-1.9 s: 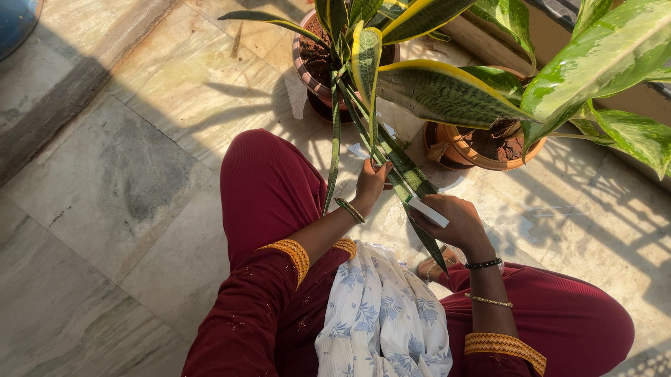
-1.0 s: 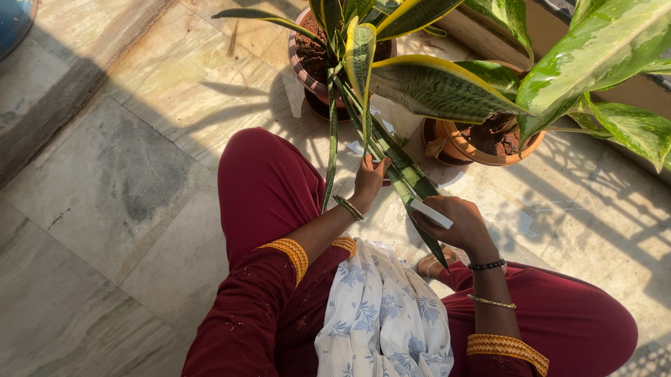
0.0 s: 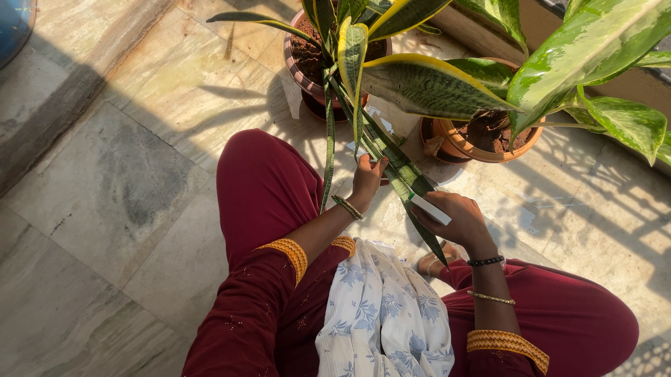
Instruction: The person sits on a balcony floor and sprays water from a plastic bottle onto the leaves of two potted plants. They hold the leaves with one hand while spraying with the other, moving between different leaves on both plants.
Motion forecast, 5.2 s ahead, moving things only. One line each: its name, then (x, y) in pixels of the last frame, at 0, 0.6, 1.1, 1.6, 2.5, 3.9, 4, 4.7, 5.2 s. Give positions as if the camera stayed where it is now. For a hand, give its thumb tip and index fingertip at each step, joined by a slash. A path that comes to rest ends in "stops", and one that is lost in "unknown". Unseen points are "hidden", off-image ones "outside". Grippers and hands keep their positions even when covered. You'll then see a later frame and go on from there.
clear plastic spray bottle with white head and green nozzle: (433, 212) (434, 210) (438, 209) (444, 211) (448, 212) (451, 214) (450, 213) (448, 209) (447, 204)
left hand: (386, 157)/(371, 156) (386, 161)/(379, 164) (387, 165)/(362, 164) (393, 170)/(367, 157) (415, 171)/(410, 171) (405, 169)/(408, 164) stops
right hand: (414, 214)/(422, 209) (415, 213)/(422, 208) (418, 211)/(425, 206) (425, 211)/(434, 207) (428, 210)/(437, 207) (431, 213)/(440, 209) (430, 213)/(438, 211) (430, 207)/(440, 208) (429, 203)/(438, 202)

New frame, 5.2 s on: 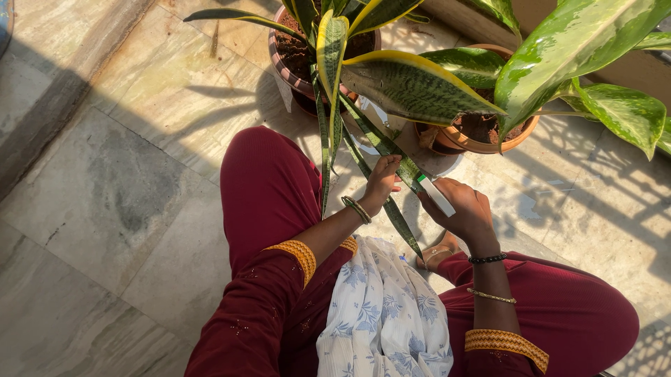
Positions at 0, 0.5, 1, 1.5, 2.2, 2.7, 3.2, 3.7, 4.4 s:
clear plastic spray bottle with white head and green nozzle: (438, 198) (436, 197) (435, 197) (434, 197) (422, 191) (409, 194) (398, 202) (387, 206) (376, 194)
left hand: (397, 161)/(400, 158) (397, 160)/(399, 158) (397, 159)/(399, 158) (396, 159)/(398, 158) (367, 133)/(360, 115) (332, 167)/(323, 153) (353, 163)/(345, 152) (351, 168)/(345, 147) (349, 171)/(344, 152)
right hand: (419, 198)/(429, 195) (417, 196)/(426, 192) (415, 198)/(425, 191) (414, 198)/(423, 190) (402, 188)/(415, 184) (388, 196)/(401, 185) (379, 204)/(390, 196) (370, 211)/(381, 203) (359, 200)/(368, 197)

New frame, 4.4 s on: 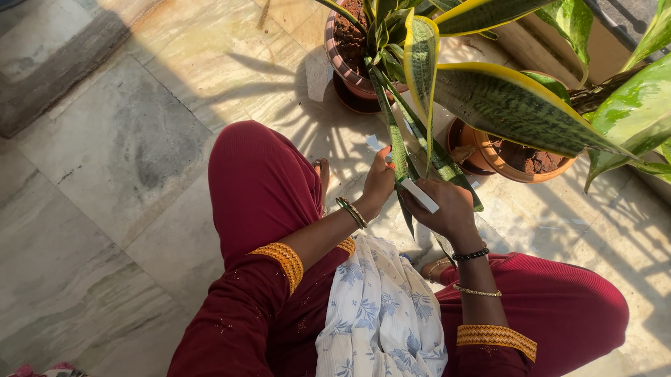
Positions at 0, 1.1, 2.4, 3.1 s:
clear plastic spray bottle with white head and green nozzle: (421, 197) (423, 181) (449, 174) (497, 183)
left hand: (391, 167)/(388, 147) (399, 166)/(397, 158) (414, 167)/(393, 160) (405, 163)/(377, 139)
right hand: (403, 199)/(412, 198) (404, 180)/(413, 179) (425, 177)/(443, 161) (474, 181)/(484, 169)

